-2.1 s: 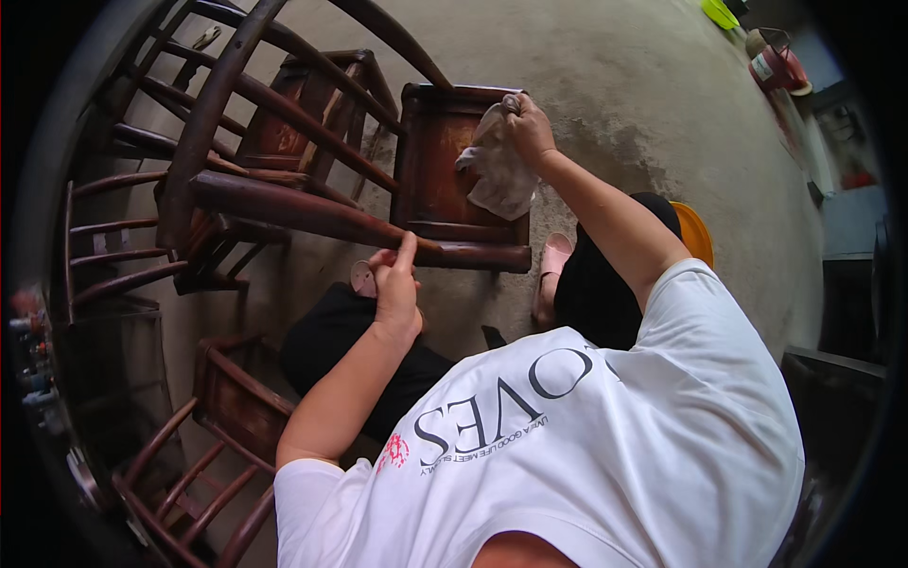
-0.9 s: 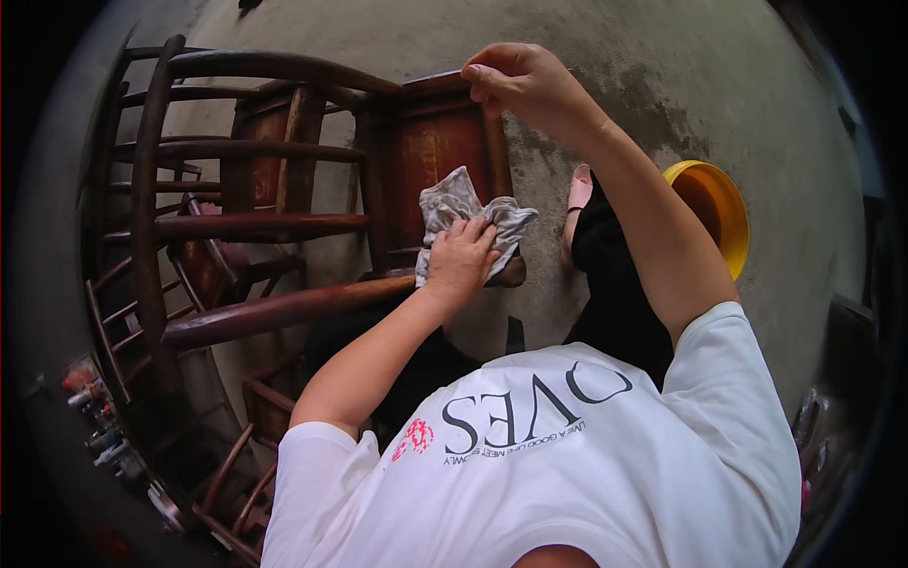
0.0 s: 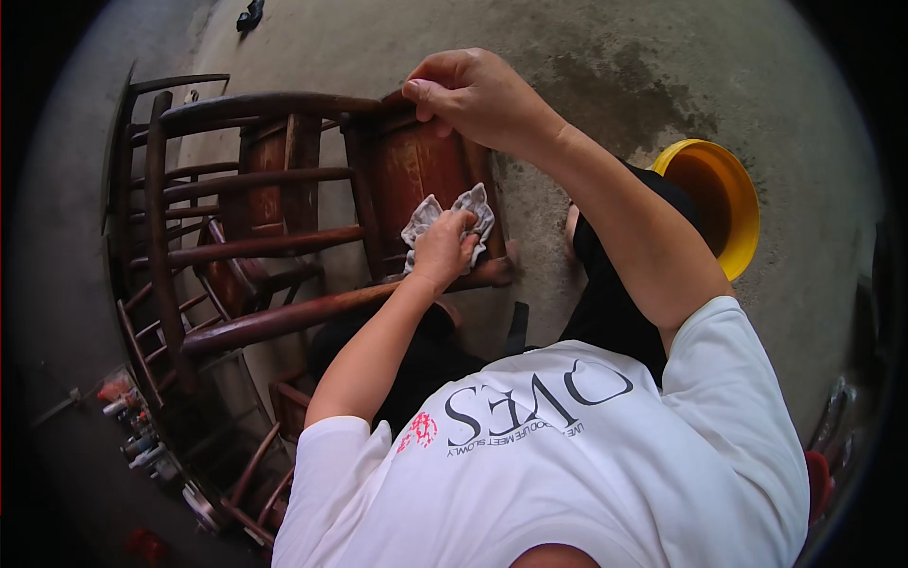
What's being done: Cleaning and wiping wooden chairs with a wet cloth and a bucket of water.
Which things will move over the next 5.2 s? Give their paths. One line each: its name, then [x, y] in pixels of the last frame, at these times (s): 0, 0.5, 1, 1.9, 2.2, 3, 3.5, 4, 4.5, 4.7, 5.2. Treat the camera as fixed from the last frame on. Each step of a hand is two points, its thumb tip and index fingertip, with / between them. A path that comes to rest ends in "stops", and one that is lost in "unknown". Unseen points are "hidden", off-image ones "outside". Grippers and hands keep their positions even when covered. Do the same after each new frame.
grey-white cleaning cloth: [448, 227] [443, 213] [450, 248] [443, 225] [438, 170] [428, 168] [429, 195] [439, 142] [434, 172] [450, 211] [452, 169]
left hand: [473, 237]/[472, 222] [467, 209]/[462, 200] [478, 259]/[479, 252] [468, 215]/[466, 209] [452, 135]/[445, 127] [444, 123]/[444, 113] [452, 172]/[459, 160] [473, 108]/[476, 94] [490, 174]/[492, 171] [507, 253]/[514, 250] [477, 151]/[490, 134]
right hand: [408, 86]/[409, 91] [397, 91]/[397, 96] [424, 77]/[425, 83] [410, 63]/[409, 71] [416, 47]/[414, 58] [455, 25]/[446, 39] [471, 11]/[459, 25] [490, 8]/[479, 21] [502, 0]/[483, 11] outside/[484, 16] [481, 22]/[470, 39]

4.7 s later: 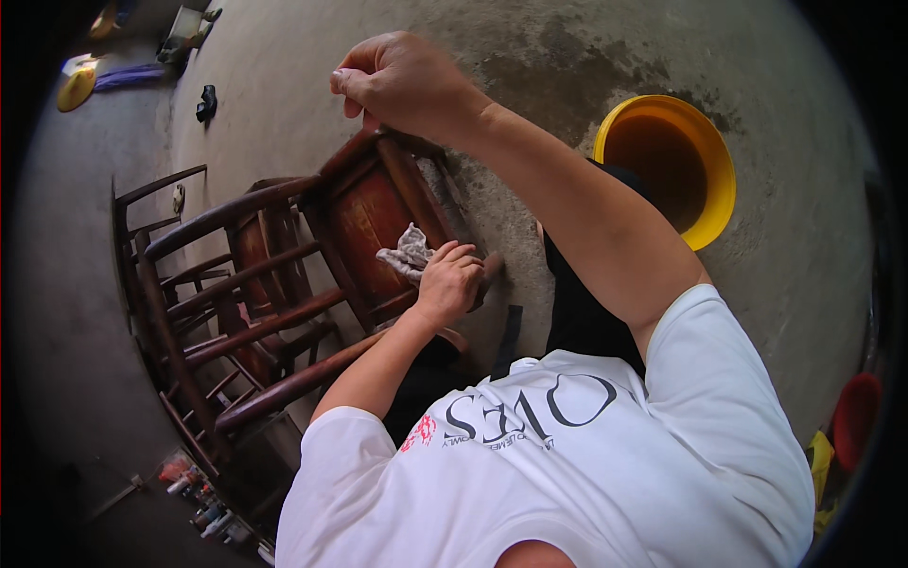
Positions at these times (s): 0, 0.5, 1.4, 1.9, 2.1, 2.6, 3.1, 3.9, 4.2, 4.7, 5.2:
grey-white cleaning cloth: [411, 256] [403, 215] [394, 268] [389, 206] [381, 204] [361, 121] [336, 177] [425, 207] [388, 267] [425, 199] [417, 190]
dark wooden chair: [329, 261] [329, 261] [329, 261] [329, 261] [333, 267] [308, 232] [325, 214] [322, 193] [331, 186] stops
left hand: [475, 279]/[481, 274] [421, 191]/[427, 171] [349, 250]/[367, 239] [394, 378]/[394, 373] [353, 346]/[344, 319] [237, 247]/[260, 263] [220, 209]/[240, 224] [246, 203]/[266, 207] [267, 203]/[295, 202] [281, 201]/[295, 208] [284, 204]/[294, 207]
right hand: [337, 75]/[339, 93] [333, 105]/[338, 118] [353, 265]/[330, 210] [356, 204]/[348, 170] [344, 202]/[333, 176] [342, 99]/[343, 92] [355, 191]/[329, 167] [385, 236]/[357, 225] [378, 259]/[364, 248] [387, 223]/[358, 216] [390, 224]/[365, 224]

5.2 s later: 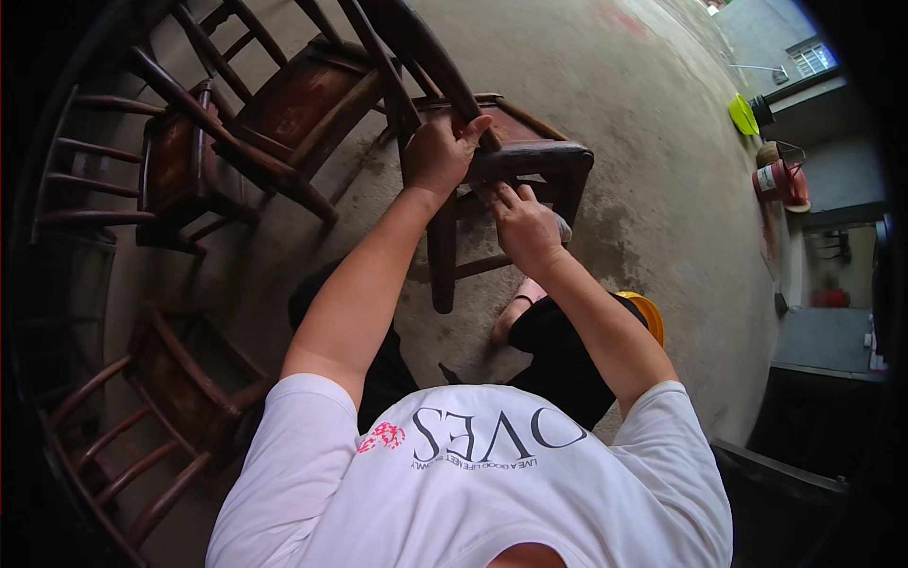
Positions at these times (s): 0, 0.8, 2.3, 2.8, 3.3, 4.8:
grey-white cleaning cloth: [556, 227] [585, 229] [546, 249] [499, 264] [453, 279] [571, 359]
left hand: [491, 120]/[467, 124] [491, 118]/[470, 125] [494, 135]/[476, 140] [499, 139]/[479, 145] [496, 141]/[474, 143] [442, 108]/[431, 123]
right hand: [502, 219]/[487, 198] [527, 225]/[510, 197] [482, 236]/[484, 223] [506, 229]/[510, 222] [452, 238]/[466, 232] [586, 331]/[584, 329]

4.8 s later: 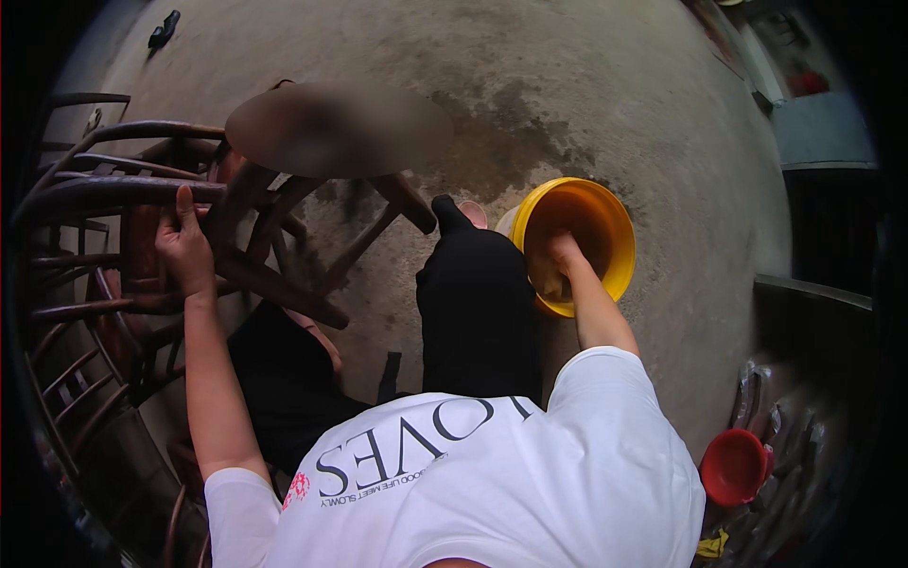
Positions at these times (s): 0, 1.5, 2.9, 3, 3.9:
grey-white cleaning cloth: [546, 273] [549, 259] [558, 258] [559, 260] hidden
left hand: [188, 185]/[200, 195] [194, 182]/[204, 186] [190, 186]/[205, 195] [190, 187]/[204, 194] [193, 168]/[180, 172]
right hand: [547, 236]/[546, 233] [552, 229]/[549, 225] [573, 226]/[564, 227] [574, 227]/[565, 227] [553, 243]/[552, 246]

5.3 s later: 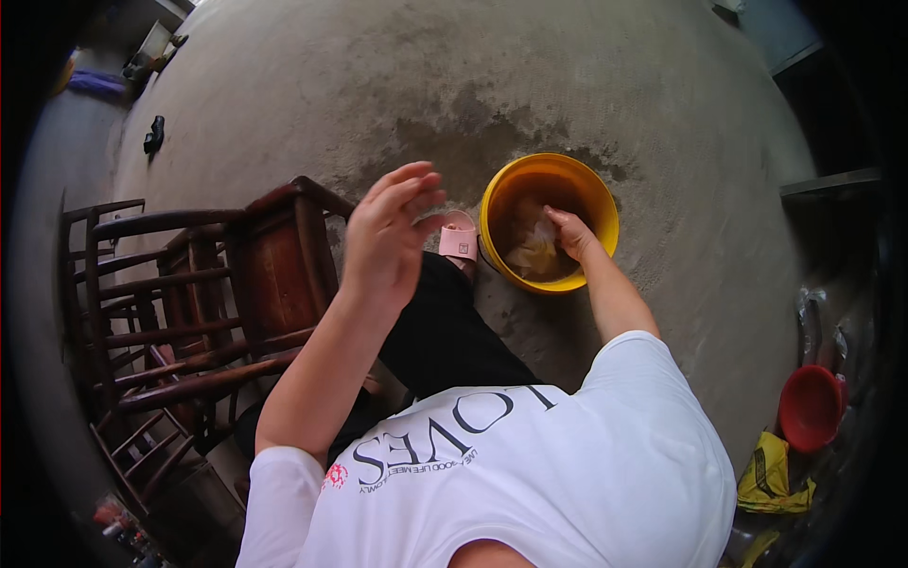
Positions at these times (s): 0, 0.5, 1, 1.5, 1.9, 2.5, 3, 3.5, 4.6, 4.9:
grey-white cleaning cloth: [535, 241] [540, 226] [550, 220] [546, 218] [549, 226] [537, 256] [551, 225] [549, 228] [546, 227] [567, 222]
left hand: [411, 191]/[425, 175] [509, 190]/[515, 197] [510, 186]/[536, 202] [526, 188]/[543, 201] [524, 190]/[541, 204] [512, 219]/[519, 228] [521, 193]/[532, 209] [539, 191]/[555, 200] [526, 197]/[550, 219] [564, 186]/[575, 209]
right hand: [549, 217]/[545, 210] [551, 212]/[548, 205] [570, 187]/[561, 196] [527, 198]/[532, 213] [530, 197]/[535, 216] [542, 236]/[546, 227] [567, 216]/[557, 209] [546, 191]/[549, 208] [556, 223]/[549, 219] [578, 194]/[571, 186]

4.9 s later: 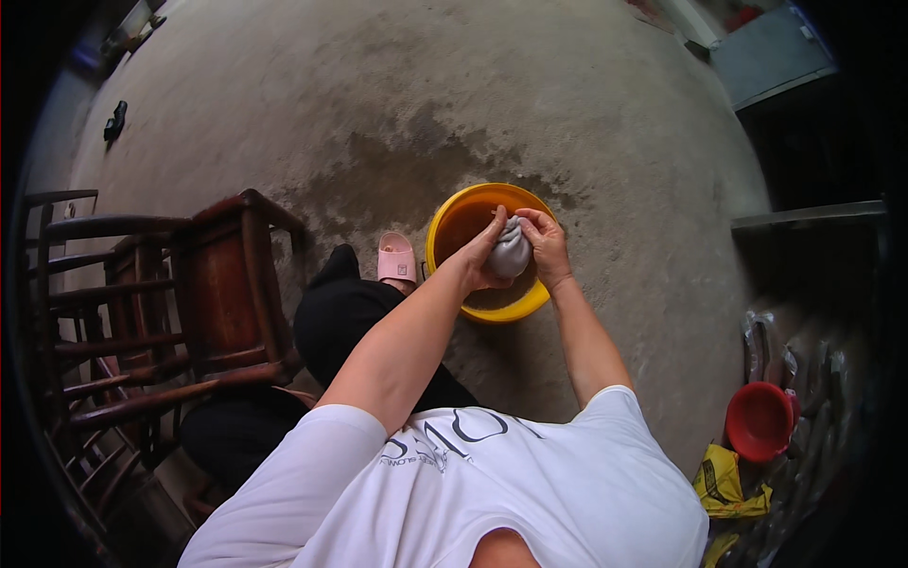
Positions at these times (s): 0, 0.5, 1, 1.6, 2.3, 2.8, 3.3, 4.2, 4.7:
grey-white cleaning cloth: [509, 250] [513, 258] [514, 254] [523, 224] [497, 173] [241, 247] [272, 336] [228, 209] [216, 209]
dark wooden chair: [180, 305] [180, 305] [180, 305] [180, 305] [180, 305] [180, 305] [179, 302] [181, 268] [180, 251]
left hand: [508, 215]/[518, 237] [532, 263]/[527, 259] [518, 274]/[511, 267] [537, 249]/[512, 222] [339, 172]/[342, 168] [141, 415]/[135, 422] [172, 368]/[173, 349] [143, 291]/[152, 293] [164, 274]/[167, 275]
right hand: [522, 223]/[516, 214] [511, 222]/[498, 206] [516, 202]/[508, 217] [538, 198]/[520, 208] [520, 110]/[513, 134] [217, 226]/[229, 234] [289, 350]/[262, 328] [248, 243]/[223, 211] [234, 238]/[215, 221]

